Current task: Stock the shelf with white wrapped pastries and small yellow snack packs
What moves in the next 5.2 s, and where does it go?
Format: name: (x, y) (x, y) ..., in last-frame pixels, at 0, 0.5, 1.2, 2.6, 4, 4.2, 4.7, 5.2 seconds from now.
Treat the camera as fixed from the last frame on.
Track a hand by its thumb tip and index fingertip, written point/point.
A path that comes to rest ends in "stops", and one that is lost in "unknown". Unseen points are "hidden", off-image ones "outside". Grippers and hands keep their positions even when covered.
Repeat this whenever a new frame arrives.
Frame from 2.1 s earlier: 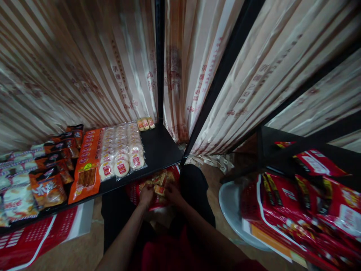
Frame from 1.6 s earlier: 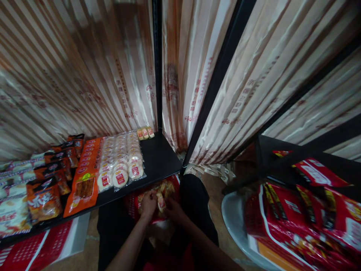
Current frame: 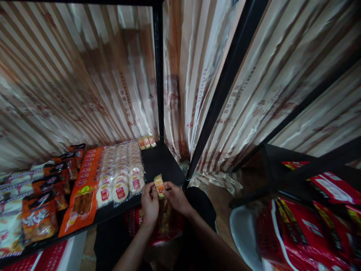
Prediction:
small yellow snack pack: (160, 185) (159, 172) (161, 159) (160, 141) (157, 139) stops
left hand: (154, 189)/(155, 184) (155, 177)/(155, 170) (158, 163)/(158, 158) (159, 146)/(160, 143) (155, 147)/(157, 142) (155, 147)/(157, 142) (158, 148)/(159, 146) (160, 159)/(162, 156)
right hand: (164, 192)/(161, 189) (163, 177)/(161, 175) (162, 164)/(162, 159) (162, 145)/(161, 144) (161, 147)/(158, 142) (161, 148)/(158, 142) (161, 148)/(158, 143) (162, 159)/(159, 155)

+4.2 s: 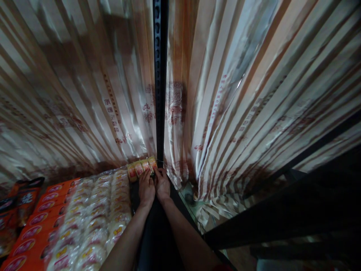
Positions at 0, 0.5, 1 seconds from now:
left hand: (150, 179)/(152, 170) (155, 182)/(156, 176) (159, 205)/(161, 197)
right hand: (158, 178)/(154, 168) (159, 180)/(154, 172) (161, 202)/(156, 194)

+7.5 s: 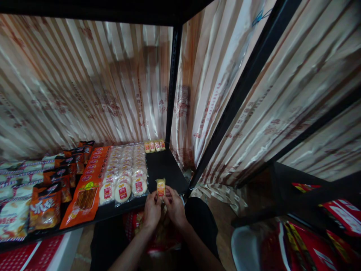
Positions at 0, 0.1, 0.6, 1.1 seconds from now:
small yellow snack pack: (161, 188) (161, 187) (161, 182) (159, 175)
left hand: (160, 197)/(161, 193) (161, 195)/(162, 192) (160, 191)/(162, 187) (158, 183)/(157, 178)
right hand: (165, 197)/(163, 187) (165, 195)/(163, 186) (165, 191)/(163, 182) (163, 184)/(161, 178)

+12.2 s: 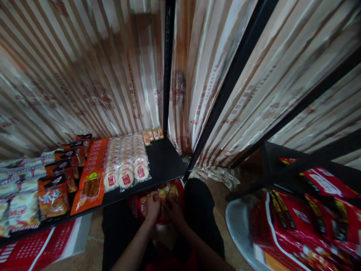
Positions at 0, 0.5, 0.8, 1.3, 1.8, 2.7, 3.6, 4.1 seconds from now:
small yellow snack pack: (162, 194) (167, 188) (165, 184) (163, 175) (162, 168) (162, 159) (160, 148) (157, 142)
left hand: (157, 198)/(159, 195) (161, 192)/(163, 189) (160, 185)/(160, 183) (159, 179)/(160, 175) (158, 176)/(159, 168) (160, 165)/(161, 160) (159, 153)/(159, 150) unknown
right hand: (164, 204)/(163, 198) (167, 198)/(167, 192) (167, 192)/(168, 184) (166, 182)/(165, 176) (166, 175)/(164, 168) (165, 166)/(164, 160) (162, 154)/(161, 148) (159, 149)/(159, 144)

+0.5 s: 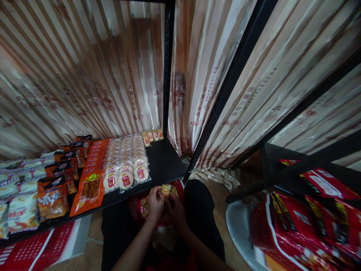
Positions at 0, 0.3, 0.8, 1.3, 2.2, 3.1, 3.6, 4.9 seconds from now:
small yellow snack pack: (166, 190) (165, 185) (163, 176) (162, 169) (162, 160) (160, 149) (157, 143) (154, 139)
left hand: (161, 193)/(163, 190) (160, 186)/(160, 184) (159, 180)/(160, 176) (157, 177)/(159, 169) (160, 166)/(161, 161) (159, 154)/(159, 151) unknown
right hand: (166, 199)/(167, 193) (167, 194)/(168, 186) (166, 183)/(165, 177) (166, 176)/(164, 169) (165, 167)/(164, 161) (162, 155)/(161, 149) (159, 150)/(159, 145) (155, 144)/(156, 141)

